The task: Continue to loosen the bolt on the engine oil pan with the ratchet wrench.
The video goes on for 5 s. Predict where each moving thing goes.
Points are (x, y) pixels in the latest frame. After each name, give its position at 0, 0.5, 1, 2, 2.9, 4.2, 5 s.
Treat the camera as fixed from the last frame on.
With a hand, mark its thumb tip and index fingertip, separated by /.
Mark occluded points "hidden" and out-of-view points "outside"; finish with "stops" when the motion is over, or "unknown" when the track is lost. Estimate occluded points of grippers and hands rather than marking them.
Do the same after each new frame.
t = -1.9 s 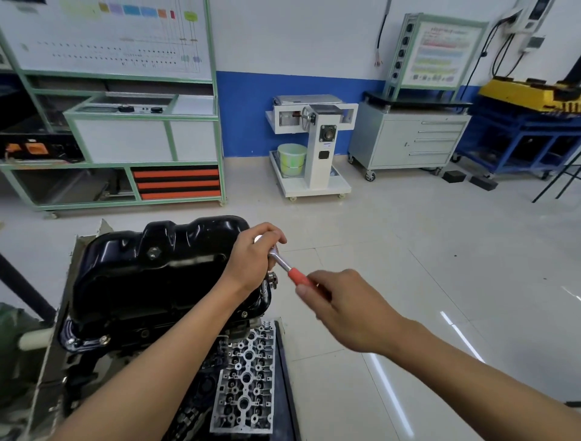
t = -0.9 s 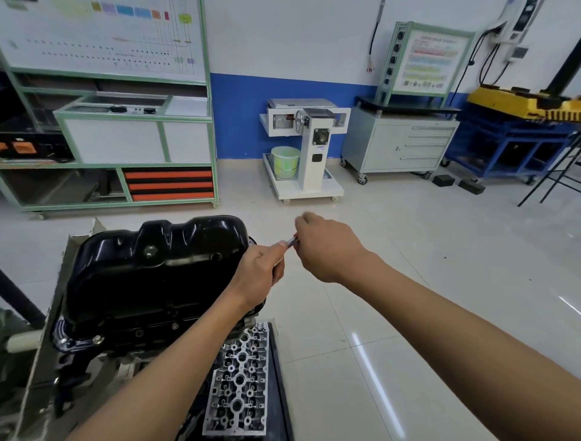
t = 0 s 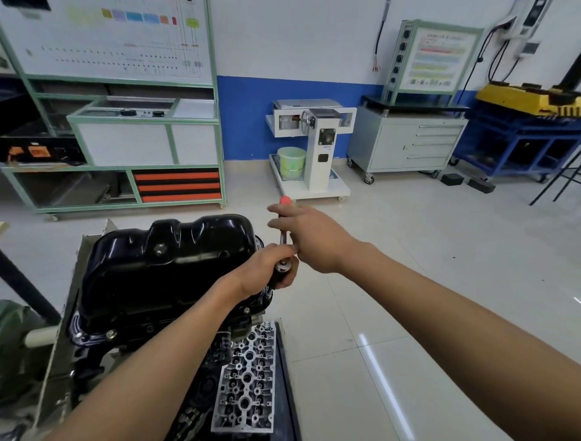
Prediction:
red-handled ratchet wrench: (284, 236) (293, 275) (297, 246) (292, 272) (297, 236) (292, 233) (298, 273)
left hand: (302, 247)/(285, 284) (286, 227)/(282, 269) (297, 245)/(286, 273) (285, 223)/(287, 261) (293, 234)/(283, 270) (295, 229)/(282, 269) (300, 238)/(286, 271)
right hand: (300, 244)/(270, 226) (284, 291)/(319, 285) (304, 243)/(301, 242) (285, 296)/(318, 289) (312, 240)/(306, 236) (303, 238)/(288, 223) (289, 282)/(323, 283)

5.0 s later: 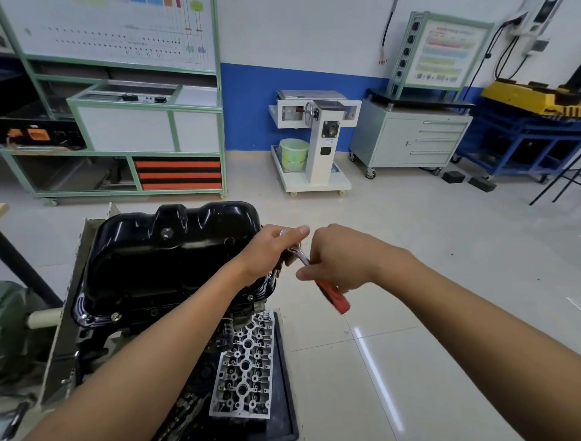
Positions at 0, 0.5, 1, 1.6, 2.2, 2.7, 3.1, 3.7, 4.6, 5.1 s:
red-handled ratchet wrench: (305, 260) (287, 226) (308, 253) (297, 226) (309, 247) (308, 251) (292, 224) (306, 263) (289, 222) (300, 261)
left hand: (309, 225)/(293, 258) (309, 234)/(289, 264) (306, 212)/(296, 254) (310, 237)/(295, 267) (298, 210)/(292, 252) (301, 224)/(294, 259) (308, 229)/(294, 265) (293, 209)/(295, 252) (307, 227)/(288, 260) (297, 212)/(293, 253)
right hand: (297, 269)/(330, 270) (308, 233)/(274, 215) (300, 258)/(330, 260) (311, 224)/(289, 214) (304, 252)/(330, 249) (316, 261)/(328, 262) (314, 234)/(286, 206) (298, 275)/(337, 274) (310, 224)/(286, 202) (290, 267)/(326, 271)

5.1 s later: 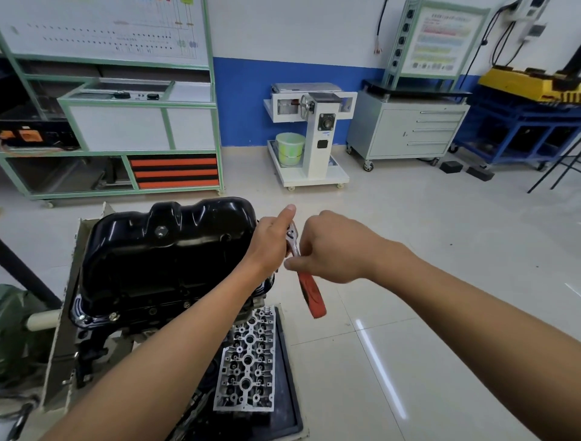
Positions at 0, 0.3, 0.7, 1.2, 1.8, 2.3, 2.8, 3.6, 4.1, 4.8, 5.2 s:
red-handled ratchet wrench: (297, 256) (303, 244) (294, 214) (303, 254) (298, 223) (305, 250) (308, 234) (303, 240) (305, 241) (306, 231) (291, 259)
left hand: (293, 206)/(290, 248) (288, 203)/(286, 246) (306, 209)/(291, 258) (285, 198)/(294, 250) (312, 223)/(292, 261) (287, 200)/(291, 249) (298, 212)/(287, 256) (284, 195)/(290, 248) (301, 216)/(289, 257) (288, 193)/(288, 246) (289, 200)/(283, 246)
right hand: (286, 261)/(323, 265) (306, 257)/(318, 259) (313, 213)/(294, 209) (295, 260)/(326, 254) (315, 214)/(297, 216) (300, 257)/(322, 250) (325, 228)/(320, 230) (304, 244)/(321, 243) (319, 245)/(323, 245) (309, 234)/(326, 239) (281, 275)/(312, 277)

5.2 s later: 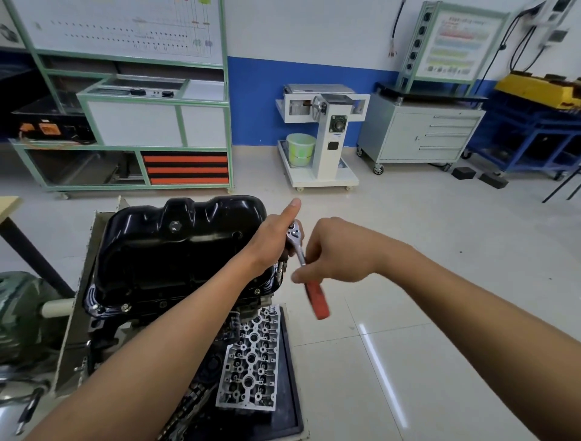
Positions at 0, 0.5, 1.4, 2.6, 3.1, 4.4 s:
red-handled ratchet wrench: (301, 259) (298, 211) (316, 253) (313, 234) (301, 212) (311, 217)
left hand: (301, 200)/(293, 246) (311, 206)/(295, 259) (305, 216)/(298, 252) (303, 198)/(297, 244) (293, 196)/(292, 244) (294, 200)/(292, 236)
right hand: (291, 274)/(323, 278) (316, 216)/(289, 200) (320, 267)/(334, 260) (323, 237)/(325, 240) (317, 218)/(303, 201) (325, 229)/(323, 226)

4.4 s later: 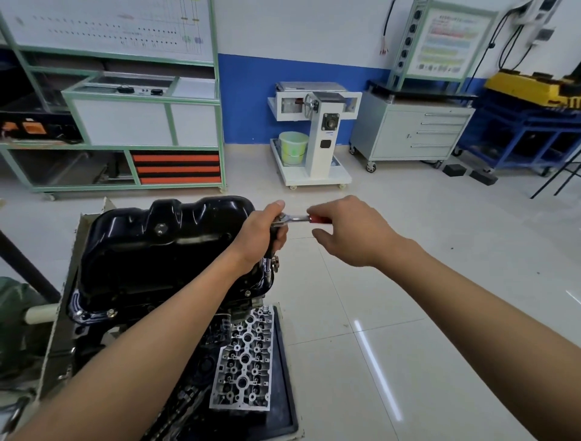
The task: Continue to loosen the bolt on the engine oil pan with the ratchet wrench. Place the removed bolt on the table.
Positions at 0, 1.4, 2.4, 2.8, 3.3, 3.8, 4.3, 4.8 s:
red-handled ratchet wrench: (300, 218) (297, 227) (282, 209) (282, 250) (293, 225) (247, 215) (238, 213) (213, 212)
left hand: (283, 201)/(281, 238) (279, 193)/(277, 237) (288, 197)/(276, 247) (278, 192)/(276, 238) (311, 237)/(284, 264) (267, 209)/(258, 244) (259, 207)/(249, 242) (231, 201)/(227, 238)
right hand: (315, 229)/(313, 227) (305, 237)/(323, 241) (302, 217)/(276, 195) (266, 258)/(300, 259) (309, 216)/(287, 216) (275, 291)/(280, 278) (262, 283)/(267, 282) (267, 278)/(266, 281)

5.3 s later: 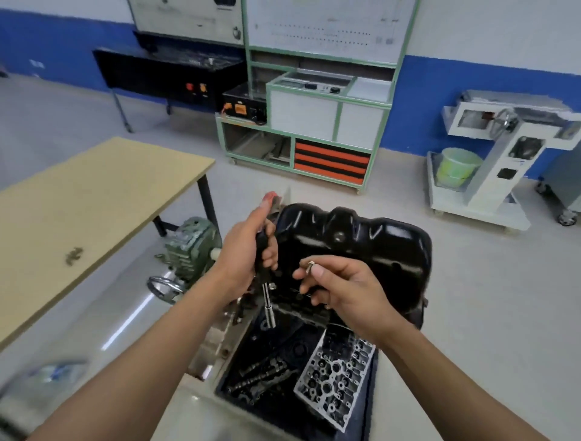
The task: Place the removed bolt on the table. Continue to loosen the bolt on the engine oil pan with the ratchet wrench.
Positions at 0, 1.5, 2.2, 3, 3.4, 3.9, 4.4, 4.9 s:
red-handled ratchet wrench: (262, 250) (47, 203) (300, 165) (255, 241) (245, 239) (245, 251) (238, 231) (257, 232)
left hand: (272, 201)/(271, 236) (52, 183)/(45, 193) (298, 145)/(282, 184) (248, 203)/(245, 235) (238, 200)/(240, 233) (245, 211)/(245, 237) (246, 215)/(234, 252) (253, 196)/(248, 241)
right hand: (313, 268)/(299, 263) (99, 209)/(101, 208) (387, 146)/(371, 157) (260, 247)/(255, 262) (250, 246)/(244, 262) (234, 260)/(246, 286) (265, 214)/(248, 209) (267, 238)/(273, 241)

